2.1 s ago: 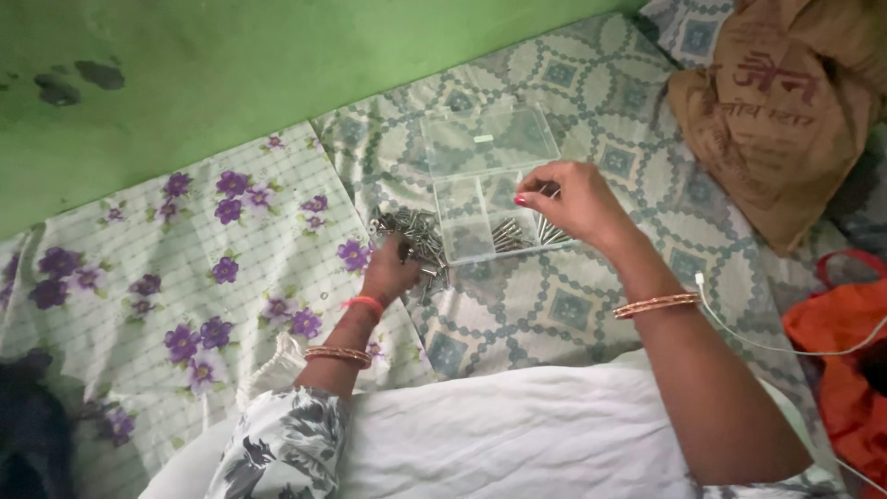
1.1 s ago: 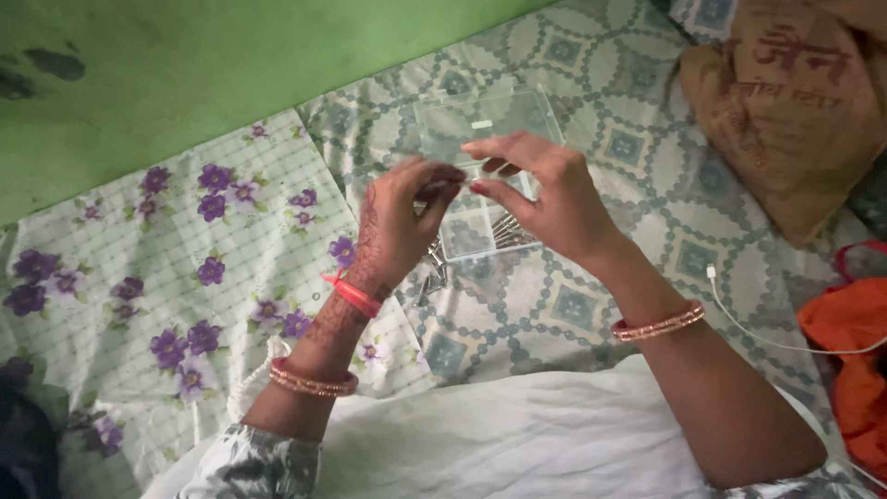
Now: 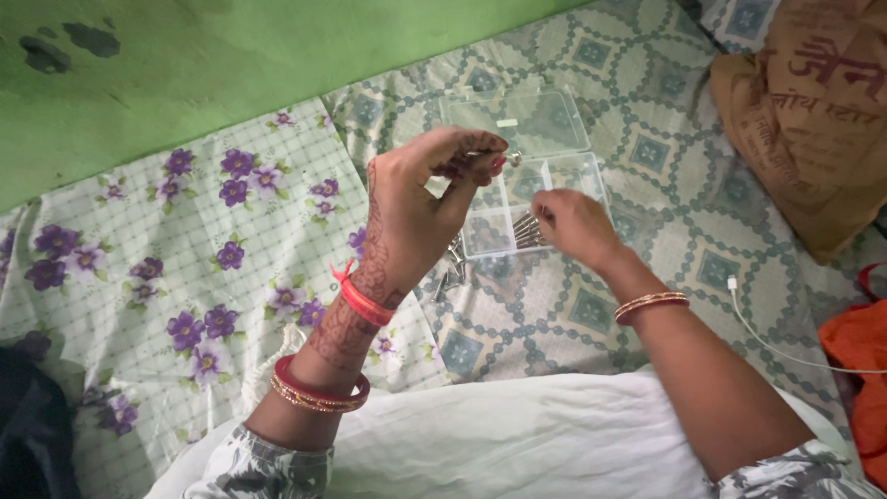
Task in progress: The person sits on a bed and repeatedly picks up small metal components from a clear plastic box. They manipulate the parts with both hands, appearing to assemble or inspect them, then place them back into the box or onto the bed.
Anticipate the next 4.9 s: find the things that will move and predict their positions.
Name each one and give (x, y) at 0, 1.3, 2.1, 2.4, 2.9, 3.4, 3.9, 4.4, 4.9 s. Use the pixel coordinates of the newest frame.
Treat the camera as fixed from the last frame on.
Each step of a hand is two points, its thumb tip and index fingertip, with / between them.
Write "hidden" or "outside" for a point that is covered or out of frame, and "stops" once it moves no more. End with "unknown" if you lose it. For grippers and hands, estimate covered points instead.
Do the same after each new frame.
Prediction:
left hand: (482, 162)/(497, 140) (480, 175)/(502, 151) (493, 171)/(491, 154) (493, 166)/(490, 154) (495, 170)/(494, 158) (494, 166)/(494, 155) (482, 179)/(490, 163) (471, 187)/(486, 167) (492, 178)/(492, 164)
right hand: (542, 220)/(539, 214) (532, 202)/(532, 199) (524, 160)/(516, 149) (522, 170)/(518, 150) (524, 158)/(511, 144) (523, 165)/(515, 153) (514, 175)/(512, 155) (514, 173)/(508, 165) (521, 166)/(515, 168)

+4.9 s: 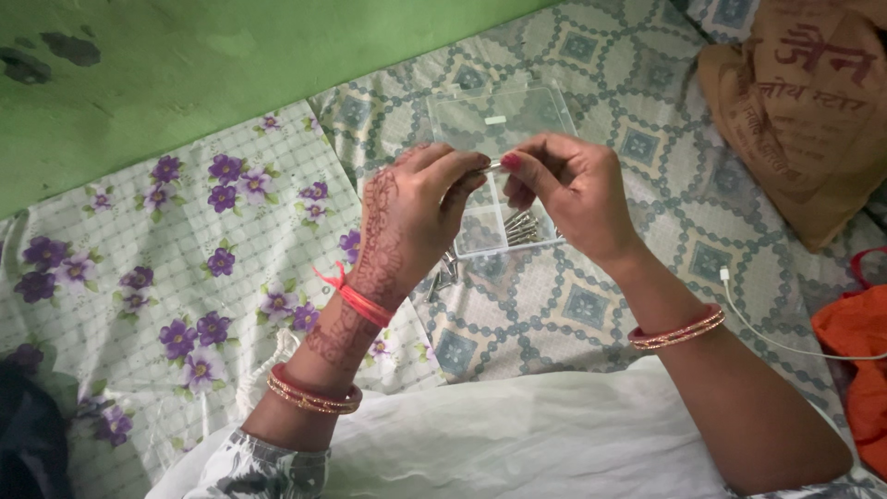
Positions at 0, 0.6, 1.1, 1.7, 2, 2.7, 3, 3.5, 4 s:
long silver bolt: (495, 165) (493, 164) (497, 163) (495, 161) (492, 161) (494, 162) (496, 168) (503, 154) (552, 185)
left hand: (481, 177)/(481, 163) (478, 174)/(480, 162) (478, 169)/(475, 158) (480, 170)/(480, 156) (479, 167)/(479, 153) (482, 169)/(481, 158) (489, 180)/(489, 163) (478, 166)/(480, 157) (438, 209)/(433, 201)
right hand: (510, 165)/(505, 167) (504, 170)/(498, 157) (507, 175)/(507, 151) (515, 156)/(509, 158) (510, 163)/(505, 155) (511, 165)/(508, 146) (512, 160)/(507, 157) (525, 153)/(519, 142) (544, 194)/(543, 187)

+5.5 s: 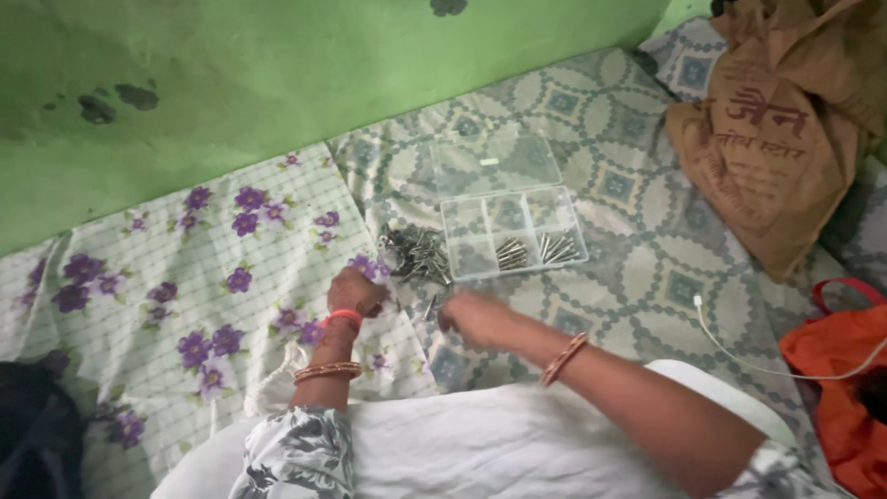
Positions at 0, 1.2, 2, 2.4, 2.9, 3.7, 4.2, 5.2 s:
small silver bolt: (431, 308) (468, 217) stops
left hand: (386, 289)/(376, 299) (458, 229)/(458, 214) (456, 225)/(460, 209) (451, 226)/(458, 210) (456, 224)/(459, 207) (458, 228)/(460, 209) (461, 229)/(460, 211) (453, 225)/(458, 205)
right hand: (465, 332)/(444, 330) (479, 230)/(473, 217) (480, 223)/(472, 217) stops

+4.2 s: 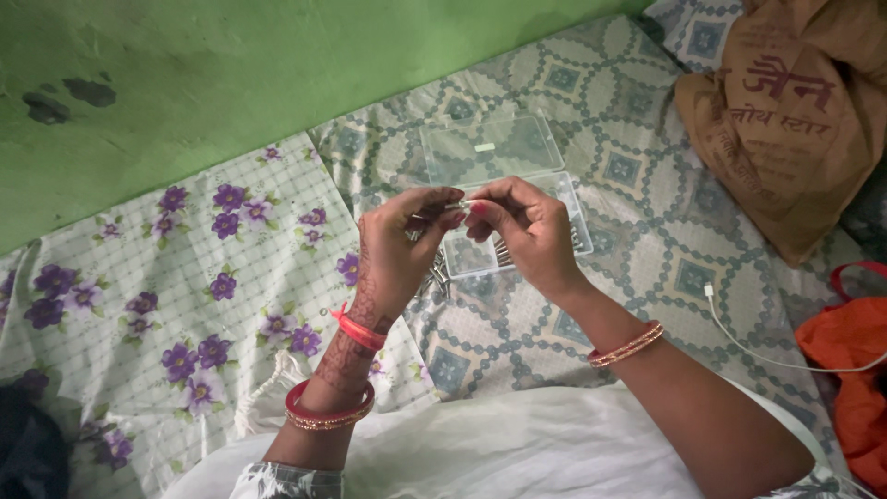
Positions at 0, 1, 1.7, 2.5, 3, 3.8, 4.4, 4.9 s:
small silver bolt: (462, 205) (462, 202) (462, 205) (466, 197) (467, 197) (466, 198) (465, 204) (521, 234)
left hand: (456, 215)/(455, 195) (448, 212)/(453, 189) (442, 217)/(457, 193) (448, 205)/(452, 195) (449, 206)/(451, 196) (447, 209)/(450, 189) (449, 204)/(453, 209) (432, 242)/(423, 239)
right hand: (480, 206)/(474, 204) (481, 204)/(473, 201) (481, 203)/(473, 203) (476, 210)/(472, 196) (477, 211)/(473, 195) (478, 206)/(474, 199) (480, 211)/(470, 197) (525, 239)/(528, 232)

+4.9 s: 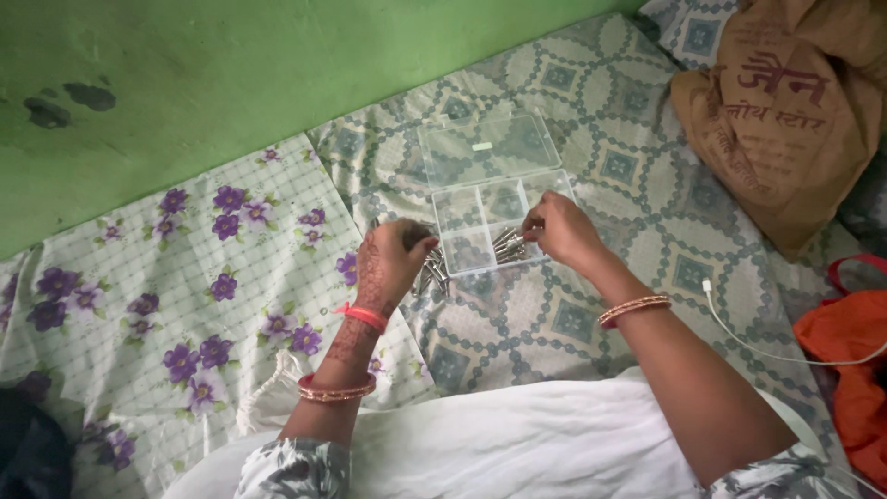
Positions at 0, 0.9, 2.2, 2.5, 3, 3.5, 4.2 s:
left hand: (436, 240)/(427, 237) (405, 260)/(403, 252) (426, 277)/(424, 275) (438, 247)/(427, 243) (450, 204)/(451, 200) (453, 204)/(453, 188) (453, 203)/(454, 187)
right hand: (526, 238)/(529, 231) (535, 246)/(529, 248) (495, 233)/(494, 227) (489, 225)/(486, 218) (471, 221)/(468, 193) (479, 203)/(473, 185) (479, 207)/(478, 182)

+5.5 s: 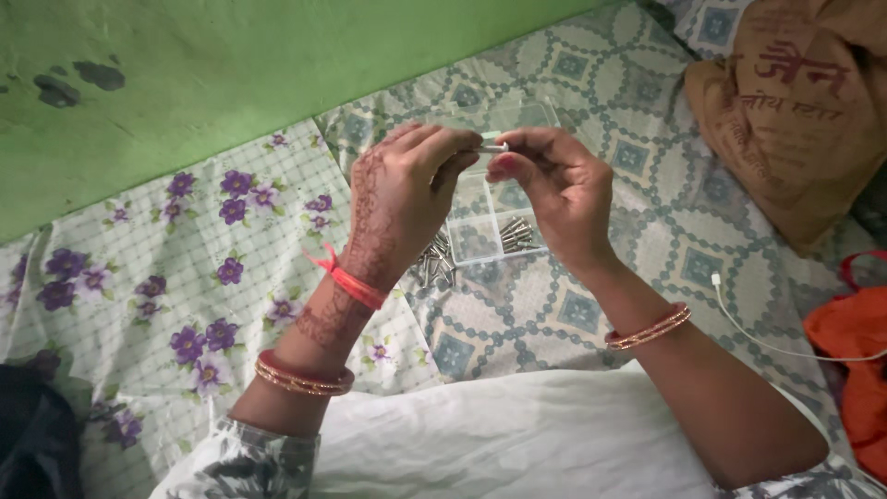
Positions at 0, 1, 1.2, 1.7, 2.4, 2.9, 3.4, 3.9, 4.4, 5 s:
silver bolt: (491, 148) (488, 158) (491, 157) (482, 160) (483, 162) (483, 162) (488, 160) (488, 164) (531, 203) hidden
left hand: (471, 153)/(472, 142) (467, 169)/(476, 156) (469, 171)/(479, 158) (465, 167)/(470, 153) (471, 170)/(473, 156) (474, 165)/(473, 155) (471, 170)/(473, 158) (478, 172)/(470, 163) (460, 177)/(448, 179) (408, 200)/(400, 197)
right hand: (506, 162)/(505, 140) (499, 171)/(504, 137) (503, 163)/(496, 147) (498, 170)/(493, 148) (499, 163)/(490, 152) (502, 164)/(495, 147) (496, 174)/(496, 142) (488, 177)/(487, 158) (530, 209)/(533, 200) (544, 230)/(542, 226)

